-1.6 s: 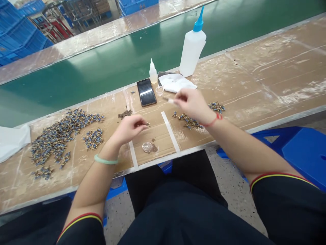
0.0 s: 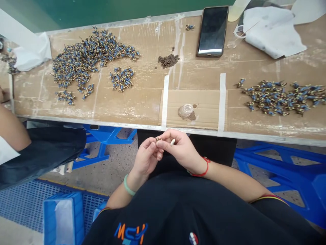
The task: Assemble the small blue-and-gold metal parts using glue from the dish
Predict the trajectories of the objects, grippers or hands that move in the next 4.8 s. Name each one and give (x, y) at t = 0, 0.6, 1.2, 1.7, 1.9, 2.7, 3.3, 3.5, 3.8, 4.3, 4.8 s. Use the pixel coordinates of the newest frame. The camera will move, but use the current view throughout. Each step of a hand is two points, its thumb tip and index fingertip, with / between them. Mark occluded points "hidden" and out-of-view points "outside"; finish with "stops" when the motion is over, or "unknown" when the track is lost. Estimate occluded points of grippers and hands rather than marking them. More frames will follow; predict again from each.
small blue-and-gold metal part: (157, 140) (153, 137) (153, 133) (153, 134) (153, 135) (153, 135) (152, 134) (151, 134) (150, 133) (147, 133) (146, 142)
small white-handled blade: (172, 142) (164, 136) (161, 133) (159, 131) (158, 132) (157, 135) (156, 135) (155, 134) (154, 134) (158, 130) (155, 137)
left hand: (156, 141)/(154, 148) (154, 136)/(156, 144) (156, 132)/(153, 144) (157, 133)/(152, 146) (157, 132)/(152, 146) (156, 132)/(152, 145) (156, 131)/(151, 143) (154, 132)/(149, 144) (153, 131)/(147, 144) (147, 132)/(150, 136) (144, 139)/(148, 154)
right hand: (153, 145)/(158, 143) (151, 140)/(156, 134) (165, 140)/(162, 141) (163, 139)/(163, 143) (162, 139)/(162, 144) (163, 140)/(163, 146) (160, 139)/(164, 144) (159, 139)/(162, 144) (161, 138)/(160, 143) (159, 136)/(162, 141) (161, 141)/(158, 147)

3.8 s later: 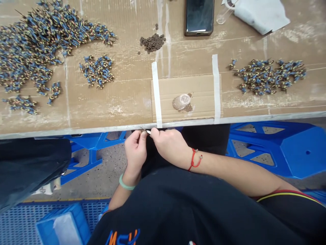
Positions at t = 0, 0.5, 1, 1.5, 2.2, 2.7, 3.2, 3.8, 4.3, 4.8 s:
small blue-and-gold metal part: (144, 131) (141, 132) (143, 145) (153, 149) (162, 153) (164, 152) (165, 151) (166, 150) (166, 153) (166, 154)
small white-handled blade: (149, 132) (153, 126) (155, 135) (170, 141) (185, 142) (184, 147) (185, 143) (182, 142) (202, 136) (181, 149)
left hand: (147, 129)/(143, 144) (141, 131)/(144, 135) (141, 143)/(147, 157) (152, 149)/(156, 160) (159, 154)/(162, 166) (167, 154)/(165, 166) (163, 150)/(164, 162) (169, 149)/(163, 163) (172, 148)/(160, 167) (170, 148)/(163, 168)
right hand: (156, 134)/(156, 139) (154, 133)/(157, 137) (159, 140)/(157, 146) (165, 148)/(166, 153) (172, 148)/(174, 156) (170, 152)/(173, 160) (174, 152)/(178, 159) (170, 153)/(182, 156) (178, 145)/(191, 153) (187, 156)/(181, 165)

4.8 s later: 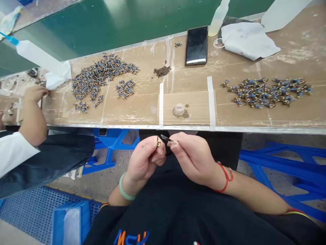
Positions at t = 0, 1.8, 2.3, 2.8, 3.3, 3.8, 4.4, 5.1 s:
small blue-and-gold metal part: (159, 144) (167, 112) (177, 118) (180, 120) (187, 121) (216, 109) (213, 107) (226, 103)
small white-handled blade: (169, 140) (244, 52) (253, 44) stops
left hand: (160, 137)/(157, 156) (172, 112)/(174, 112) (180, 117)/(174, 126) (186, 121)/(176, 124) (186, 120)/(179, 130) (144, 85)/(146, 88) (144, 85)/(146, 89) (213, 130)/(209, 131)
right hand: (171, 144)/(169, 154) (232, 48)/(220, 49) (174, 115)/(167, 121) (184, 120)/(182, 124) (183, 122)/(181, 121) (211, 109)/(209, 109) (209, 107)/(206, 107) (212, 107)/(221, 96)

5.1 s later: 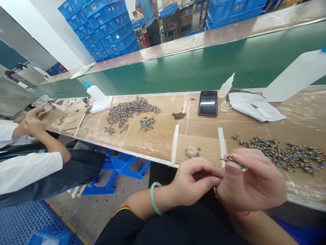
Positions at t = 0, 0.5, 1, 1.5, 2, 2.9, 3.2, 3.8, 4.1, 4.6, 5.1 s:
small blue-and-gold metal part: (234, 161) (232, 148) (221, 149) (210, 149) (202, 157) (201, 159) (202, 158) (197, 160) (197, 170) (197, 174) (197, 174)
tiny brown disc: hidden hidden hidden (182, 158) (176, 160) (179, 162) (179, 162) (192, 165) (191, 169) (190, 173) (190, 174)
left hand: (225, 183)/(222, 181) (228, 188)/(224, 189) (217, 184)/(202, 178) (183, 160)/(183, 163) (178, 162)/(177, 160) (181, 164)/(179, 163) (181, 164)/(180, 162) (193, 172)/(191, 164) (191, 177)/(189, 172) (191, 182)/(186, 174) (191, 181)/(189, 179)
right hand: (223, 160)/(229, 154) (229, 148)/(232, 148) unknown

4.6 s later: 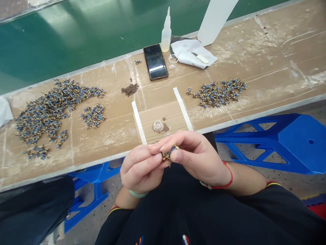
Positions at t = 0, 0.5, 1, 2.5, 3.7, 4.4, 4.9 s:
small blue-and-gold metal part: (170, 152) (170, 153) (181, 138) (198, 127) (191, 125) (197, 107) hidden
tiny brown disc: (163, 156) (163, 157) (173, 138) (191, 125) (187, 120) hidden hidden
left hand: (168, 160)/(160, 156) (167, 159)/(165, 160) (170, 155)/(159, 128) (194, 168)/(186, 123) (185, 155)/(175, 123) (145, 136)/(139, 118) (89, 130)/(93, 128)
right hand: (166, 157)/(164, 151) (167, 160)/(162, 155) (179, 143)/(173, 137) (204, 130)/(195, 124) (198, 122)/(197, 141) (198, 110)/(199, 118) (203, 104)/(200, 109)

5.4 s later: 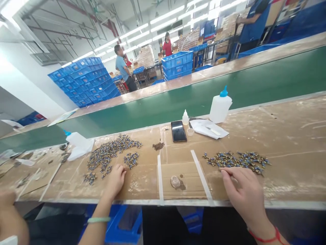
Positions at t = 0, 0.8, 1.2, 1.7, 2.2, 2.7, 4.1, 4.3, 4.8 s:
small blue-and-gold metal part: (125, 169) (136, 172) (182, 192) (180, 192) (187, 195) (218, 179) (210, 172) (198, 170) (201, 175)
left hand: (124, 170)/(126, 173) (138, 175)/(139, 173) (181, 192)/(182, 192) (180, 190)/(177, 200) (183, 191)/(186, 199) (152, 153)/(154, 154) (163, 165)/(164, 171) (194, 195)/(201, 203) (205, 201)/(200, 200)
right hand: (223, 173)/(221, 176) (200, 190)/(190, 194) (184, 189)/(183, 196) (189, 198)/(181, 201) (186, 199)/(182, 193) (215, 180)/(213, 178) (207, 172)/(201, 169) (199, 168)/(193, 166) (199, 175)/(195, 173)

